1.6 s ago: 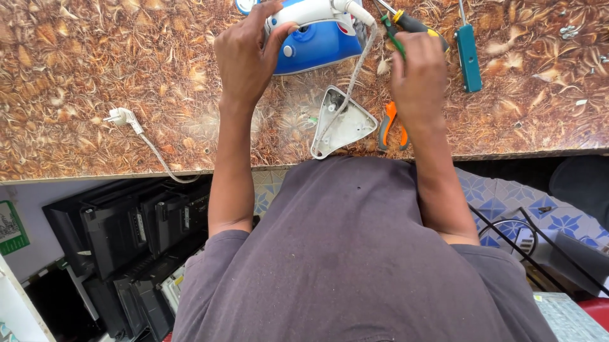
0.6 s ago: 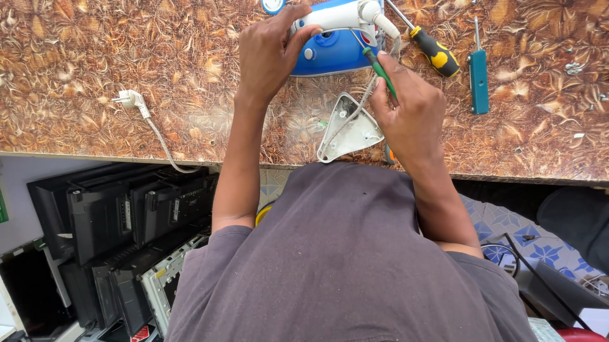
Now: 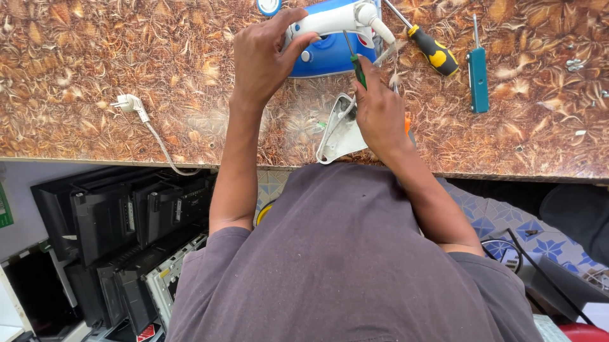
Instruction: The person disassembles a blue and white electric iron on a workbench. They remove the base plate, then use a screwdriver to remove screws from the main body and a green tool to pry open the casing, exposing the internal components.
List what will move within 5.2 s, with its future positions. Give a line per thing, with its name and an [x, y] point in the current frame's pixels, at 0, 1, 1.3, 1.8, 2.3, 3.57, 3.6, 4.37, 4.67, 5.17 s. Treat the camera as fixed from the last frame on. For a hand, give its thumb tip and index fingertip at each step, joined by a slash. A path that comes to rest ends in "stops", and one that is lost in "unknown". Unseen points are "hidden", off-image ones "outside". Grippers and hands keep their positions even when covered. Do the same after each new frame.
small green screwdriver: [358, 68] [338, 59] [349, 57] [339, 50] [341, 51] [358, 48] [358, 47] [361, 51] [365, 59] [349, 75]
left hand: [317, 37]/[303, 16] [312, 33]/[300, 14] [309, 33]/[298, 14] [306, 31]/[299, 15] [288, 14]/[297, 7] [335, 25]/outside [334, 25]/outside [328, 10]/[283, 15] unknown
right hand: [356, 84]/[362, 57] [332, 74]/[325, 49] [345, 68]/[352, 37] [335, 58]/[334, 29] [337, 59]/[337, 29] [351, 57]/[356, 32] [352, 58]/[356, 32] [354, 54]/[355, 33] [364, 63]/[357, 42] [348, 80]/[339, 58]

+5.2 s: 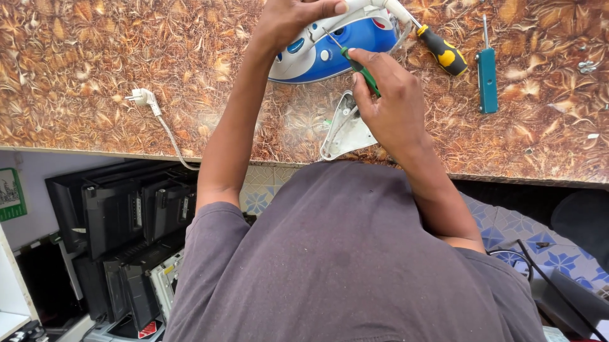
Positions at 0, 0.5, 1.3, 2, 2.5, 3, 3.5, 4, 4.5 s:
blue and white electric iron: [331, 42] [336, 48] [337, 50] [334, 46] [341, 44] [342, 48] [341, 51] stops
small green screwdriver: [360, 68] [378, 59] [378, 43] outside outside hidden hidden hidden hidden
left hand: [340, 9]/outside [334, 2]/[324, 12] [337, 44]/[330, 13] [338, 47]/[325, 19] outside/[326, 13] [355, 6]/[342, 8] [339, 12]/outside [326, 33]/[322, 50] [332, 34]/[308, 50]
right hand: [359, 73]/[350, 51] [377, 66]/[373, 42] [382, 57]/[379, 23] outside outside outside outside/[383, 29] outside/[386, 30] outside/[386, 31]

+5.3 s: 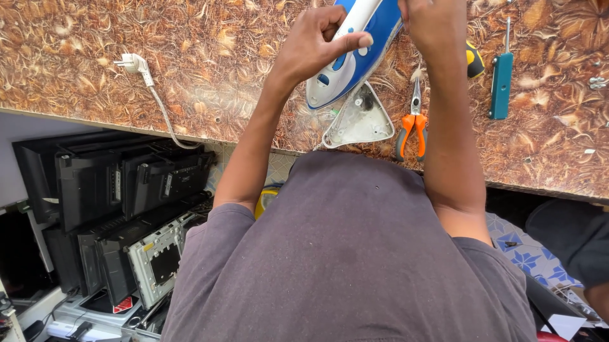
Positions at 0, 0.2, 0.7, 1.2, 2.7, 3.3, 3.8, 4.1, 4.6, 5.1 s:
blue and white electric iron: [355, 42] [354, 43] [357, 45] [355, 50] [363, 48] [374, 33] outside outside outside outside
small green screwdriver: hidden [425, 10] [385, 102] [375, 89] [378, 95] [415, 78] [421, 36] outside outside outside
left hand: [369, 40]/[332, 41] [364, 37]/[335, 43] [361, 39]/[325, 37] [339, 30]/[316, 45] [329, 15]/[340, 40] [369, 33]/[346, 43] [352, 13]/[350, 40] outside/[345, 37] outside/[332, 36] outside/[333, 36]
right hand: outside/[409, 19] outside [378, 107]/[375, 98] [372, 103]/[372, 83] [372, 107]/[373, 91] [402, 94]/[403, 77] [408, 65]/[417, 60] [410, 34]/[416, 33] [389, 22]/[398, 13] [394, 32]/[392, 20]

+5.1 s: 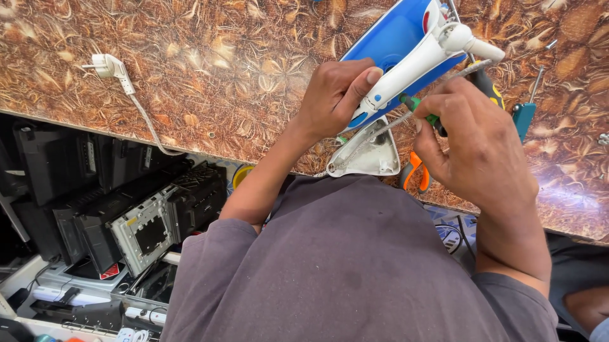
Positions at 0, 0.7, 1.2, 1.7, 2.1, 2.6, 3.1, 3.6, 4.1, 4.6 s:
blue and white electric iron: [403, 63] [399, 67] [400, 74] [399, 86] [400, 84] [440, 140] [431, 167] [410, 128] [400, 125] [399, 124]
small green screwdriver: [417, 106] [409, 104] [452, 134] [527, 101] [537, 94] [524, 113] stops
left hand: [375, 74]/[356, 100] [374, 75]/[354, 99] [375, 81]/[361, 101] [392, 81]/[358, 97] [410, 91]/[378, 97] [403, 163]/[363, 151] [386, 194]/[378, 176] [389, 142]/[369, 126] [392, 131]/[353, 116] [384, 129]/[352, 121]
right hand: [427, 120]/[428, 112] [412, 111]/[416, 104] [457, 144]/[461, 137] [512, 123]/[515, 106] [506, 121]/[517, 104] [498, 131]/[513, 119] [482, 195]/[496, 178] [435, 148]/[458, 133] [414, 142]/[441, 129] [415, 142]/[439, 134]

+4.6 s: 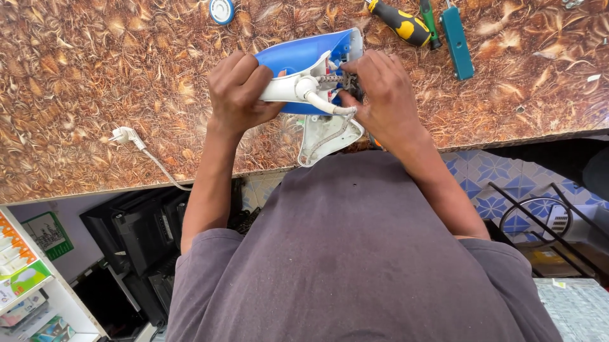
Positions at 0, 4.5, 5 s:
blue and white electric iron: [304, 78] [252, 51] [257, 40]
black and yellow screwdriver: [400, 22] hidden [333, 65]
left hand: [284, 85]/[260, 90] [227, 61]/[213, 48] [275, 91]/[256, 47]

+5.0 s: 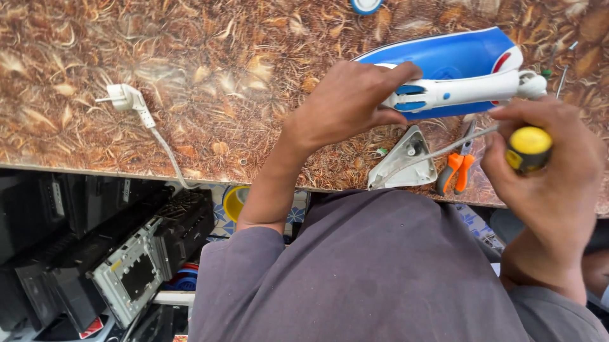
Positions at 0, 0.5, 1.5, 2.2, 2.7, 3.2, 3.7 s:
blue and white electric iron: [440, 81] [447, 79] [449, 81] [451, 85] [448, 86] stops
black and yellow screwdriver: [528, 150] [482, 115] [478, 98] [480, 92] [477, 88] [478, 81] [479, 91]
left hand: [406, 132]/[414, 78] [414, 112]/[413, 82] [415, 113]/[420, 81] [423, 113]/[427, 81] [421, 115]/[425, 82] stops
right hand: [496, 129]/[504, 111] [461, 101]/[478, 74] [462, 109]/[486, 85] [468, 107]/[488, 83] [467, 112]/[483, 80] [464, 111]/[470, 77] [474, 112]/[464, 73]

